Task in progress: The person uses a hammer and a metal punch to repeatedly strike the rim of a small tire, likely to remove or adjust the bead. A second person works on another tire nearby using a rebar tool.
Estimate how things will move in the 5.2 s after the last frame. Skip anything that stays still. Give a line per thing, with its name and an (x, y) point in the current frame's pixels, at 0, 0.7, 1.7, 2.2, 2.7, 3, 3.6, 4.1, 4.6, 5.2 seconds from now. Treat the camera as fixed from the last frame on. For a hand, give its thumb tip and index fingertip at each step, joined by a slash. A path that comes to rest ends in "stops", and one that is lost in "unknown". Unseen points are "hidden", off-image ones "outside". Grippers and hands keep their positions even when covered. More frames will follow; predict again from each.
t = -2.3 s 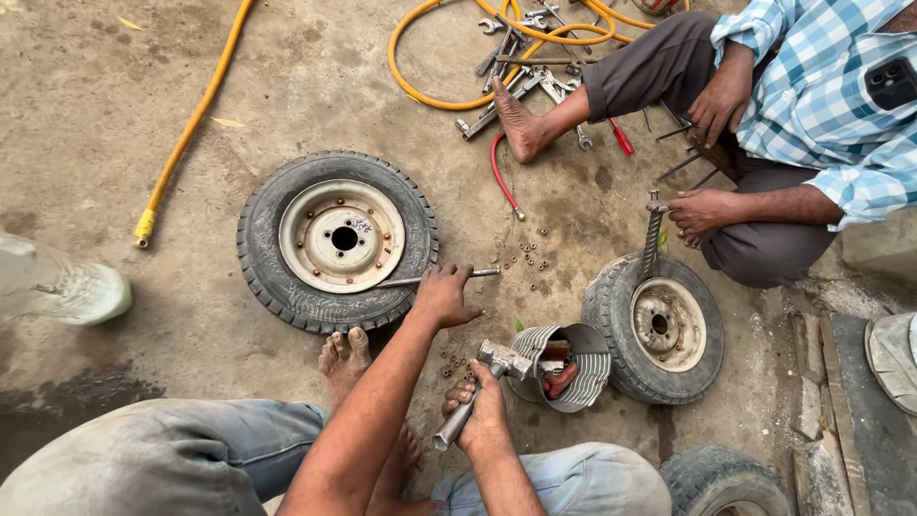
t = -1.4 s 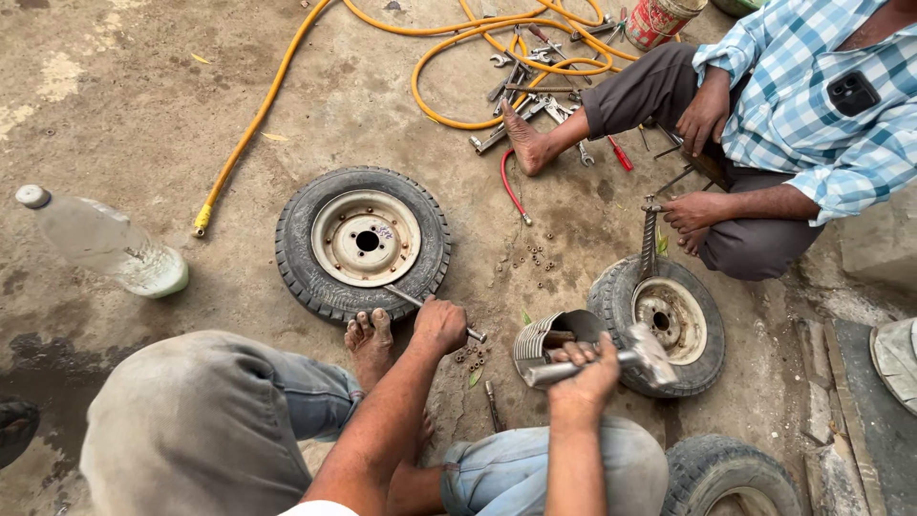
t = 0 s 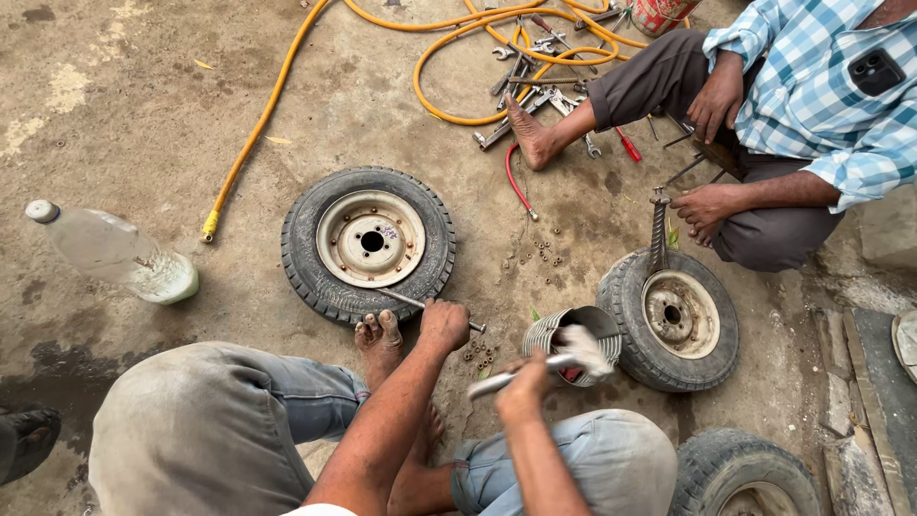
steel hammer: (552, 365) (510, 353) (511, 358) (512, 336) (598, 349) (544, 349) (565, 337) (526, 346) (486, 355) (503, 340)
metal punch rod: (431, 308) (427, 313) (454, 291) (448, 288) (445, 291) (440, 296) (432, 298) (426, 300) (418, 301) (442, 289)
left hand: (456, 327)/(458, 329) (408, 327)/(375, 272) (476, 304)/(475, 304) (470, 294)/(472, 294) (465, 301)/(468, 300) (462, 310)/(466, 306) (458, 319)/(462, 313) (449, 323)/(459, 313) (437, 323)/(450, 307) (423, 296)/(383, 266)
right hand: (540, 349)/(533, 358) (491, 341)/(498, 355) (500, 335)/(503, 348) (508, 326)/(509, 334) (586, 327)/(573, 336) (539, 326)/(536, 345) (554, 319)/(549, 336) (519, 322)/(516, 344) (467, 337)/(469, 352) (489, 327)/(490, 344)

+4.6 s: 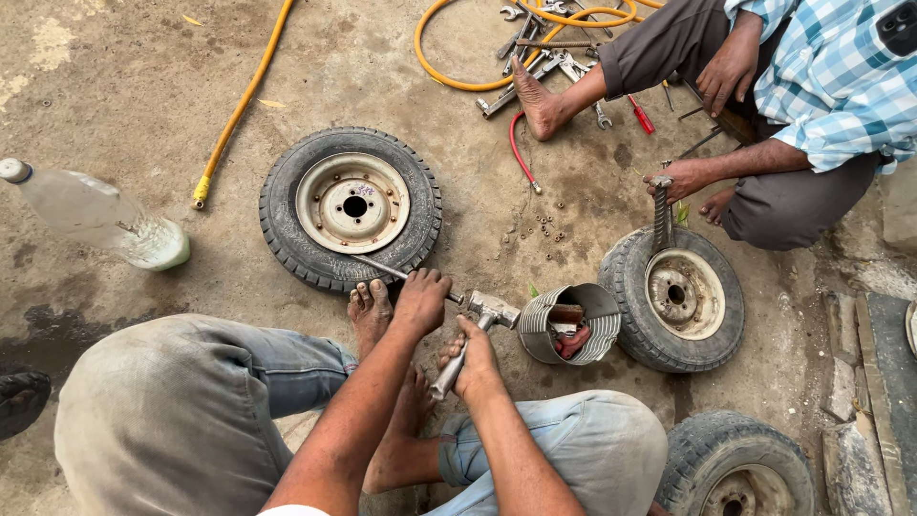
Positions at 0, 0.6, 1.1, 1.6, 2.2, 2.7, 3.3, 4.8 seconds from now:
steel hammer: (474, 335) (492, 321) (584, 328) (645, 333) (633, 324) (586, 304) (576, 308) (570, 319)
metal punch rod: (408, 278) (434, 267) (435, 272) (431, 272) (424, 274) (416, 275) (408, 275) (435, 264)
left hand: (427, 301)/(441, 286) (415, 274)/(373, 242) (471, 282)/(467, 284) (463, 289)/(461, 282) (459, 299)/(458, 286) (448, 300)/(456, 291) (448, 301)/(456, 291) (461, 274)/(459, 274)
right hand: (455, 316)/(457, 332) (478, 306)/(478, 324) (576, 307)/(563, 315) (618, 310)/(599, 322) (600, 299)/(589, 314) (565, 296)/(561, 310) (558, 293)/(555, 310) (559, 302)/(548, 309)

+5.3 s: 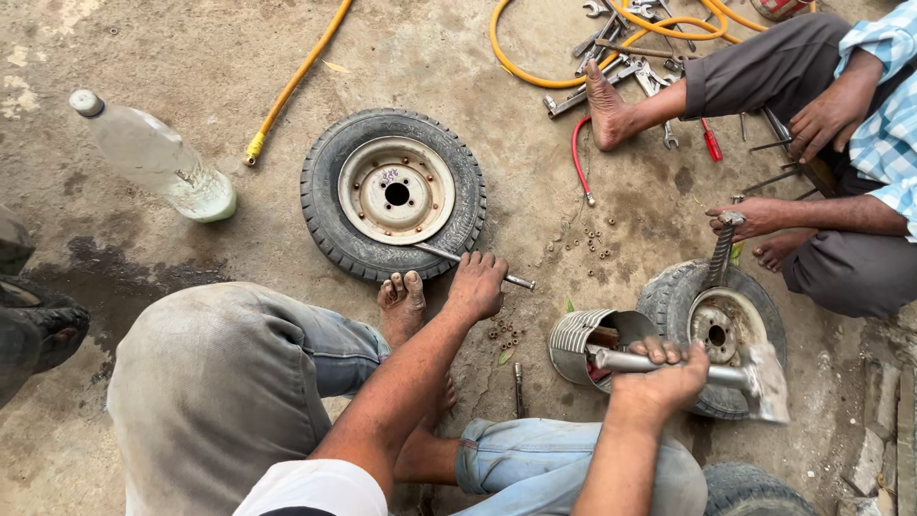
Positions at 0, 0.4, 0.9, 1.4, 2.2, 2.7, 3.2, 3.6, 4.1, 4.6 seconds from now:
steel hammer: (711, 374) (551, 326) (518, 328) (529, 328) (494, 336) (551, 332) (516, 318) (704, 383) (623, 344) (507, 341)
metal punch rod: (474, 265) (467, 264) (453, 264) (450, 264) (437, 265) (470, 256) (450, 271) (455, 271) (450, 271) (443, 270)
left hand: (492, 289)/(498, 273) (485, 290)/(491, 267) (484, 301)/(484, 272) (480, 304)/(479, 278) (417, 258)/(448, 221) (462, 263)/(418, 224) (480, 293)/(480, 294) (493, 292)/(489, 288) (480, 303)/(487, 295) (437, 271)/(464, 242)
right hand: (693, 345)/(673, 357) (528, 316)/(531, 328) (493, 321)/(494, 330) (508, 324)/(512, 326) (475, 324)/(478, 338) (539, 313)/(533, 331) (490, 311)/(489, 321) (690, 348)/(669, 360) (614, 328)/(603, 348) (485, 332)/(489, 346)

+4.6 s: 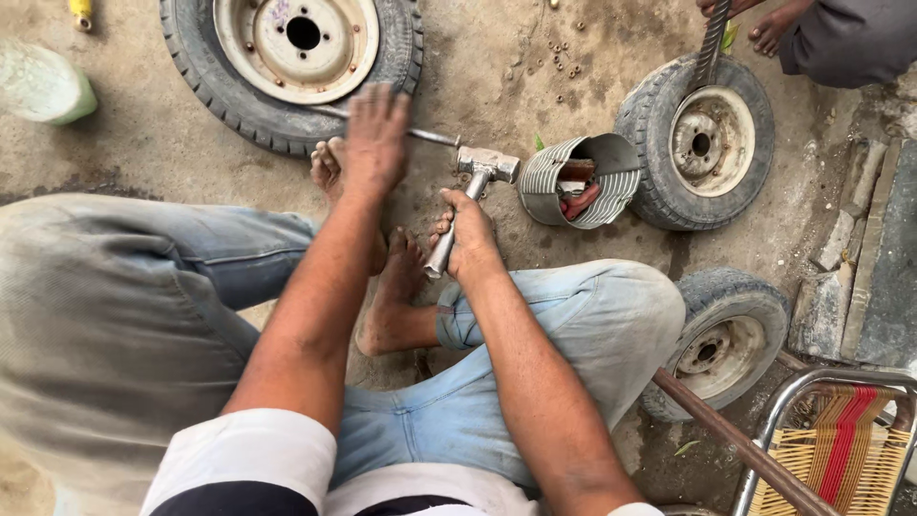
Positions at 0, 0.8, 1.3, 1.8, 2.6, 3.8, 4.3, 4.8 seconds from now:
steel hammer: (473, 195) (696, 203) (539, 188) (477, 194) (485, 173) (647, 174) (513, 182) (467, 189)
metal punch rod: (385, 126) (416, 89) (403, 113) (391, 124) (383, 127) (404, 124) (381, 132) (377, 135)
left hand: (380, 130)/(402, 84) (464, 109)/(453, 76) (456, 129)/(452, 122) (439, 139)/(443, 143) (360, 126)/(349, 61) (441, 138)/(447, 139) (426, 156)/(431, 162) (412, 145)/(421, 133)
right hand: (447, 189)/(455, 204) (674, 180)/(654, 198) (520, 180)/(524, 193) (448, 192)/(448, 198) (461, 182)/(464, 188) (646, 160)/(631, 181) (504, 165)/(504, 184) (442, 178)/(443, 190)

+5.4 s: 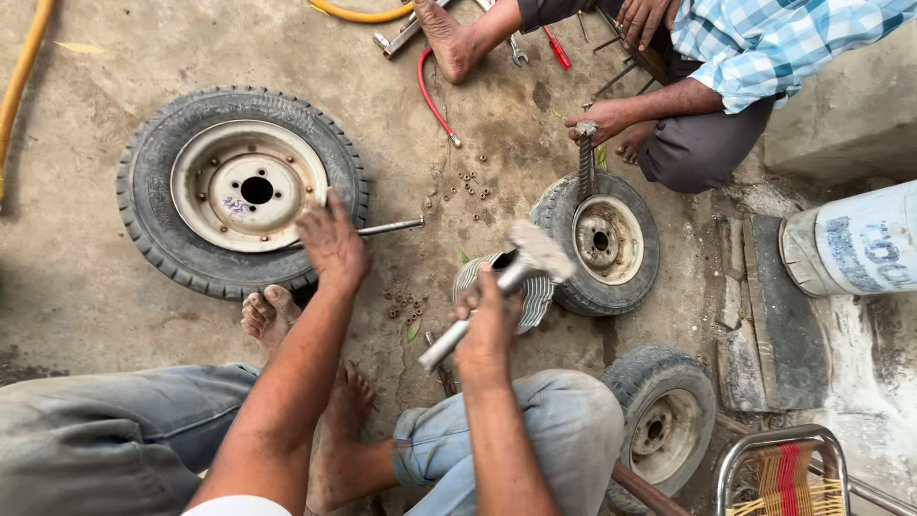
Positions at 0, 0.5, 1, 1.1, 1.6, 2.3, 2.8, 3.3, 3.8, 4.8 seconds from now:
steel hammer: (506, 282) (424, 308) (410, 307) (411, 308) (461, 294) (422, 316) (421, 309) (461, 296) (604, 290) (439, 309)
metal punch rod: (361, 232) (340, 253) (325, 259) (326, 257) (347, 242) (352, 244) (335, 255) (355, 250) (390, 231) (351, 259)
small tire with purple-marked white rim: (244, 192) (246, 189) (246, 189) (246, 189) (249, 187) (257, 186) (257, 186) (260, 198) (244, 232) (244, 232)
left hand: (358, 237)/(329, 189) (381, 259)/(387, 258) (375, 279)/(380, 265) (359, 274)/(376, 263) (343, 264)/(290, 209) (393, 252)/(395, 256) (382, 262)/(388, 264) (336, 265)/(284, 210) (421, 236)/(422, 238) (381, 273)/(383, 275)
right hand: (485, 273)/(484, 287) (400, 302)/(402, 306) (392, 305)/(395, 310) (388, 304)/(387, 310) (449, 277)/(452, 292) (401, 313)/(405, 318) (404, 307)/(411, 313) (448, 276)/(453, 290) (620, 259)/(598, 279) (422, 298)/(428, 307)

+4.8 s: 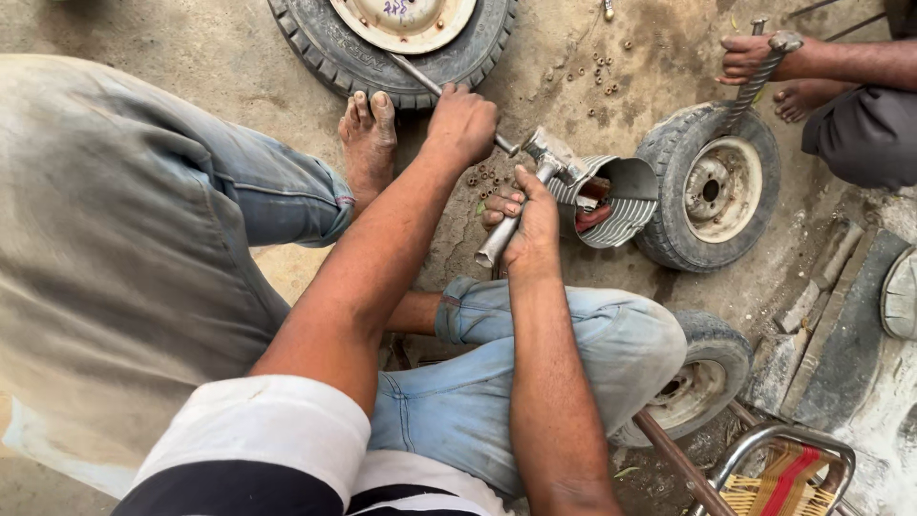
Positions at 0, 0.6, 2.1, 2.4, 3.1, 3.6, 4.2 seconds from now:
steel hammer: (532, 188) (558, 229) (506, 183) (747, 433) (695, 435) (575, 194) (661, 297)
metal punch rod: (453, 103) (469, 113) (447, 91) (422, 81) (412, 81) (433, 106) (504, 68)
left hand: (479, 130)/(479, 134) (508, 147)/(480, 146) (493, 87)/(474, 106) (468, 67)/(447, 90) (440, 61)/(423, 80) (461, 150)/(460, 150) (551, 82)/(520, 89)
right hand: (519, 169)/(521, 181) (539, 217)/(536, 227) (452, 189)/(467, 208) (635, 280)/(625, 289) (608, 306)/(598, 307) (518, 192)/(528, 204) (636, 178)/(613, 200)

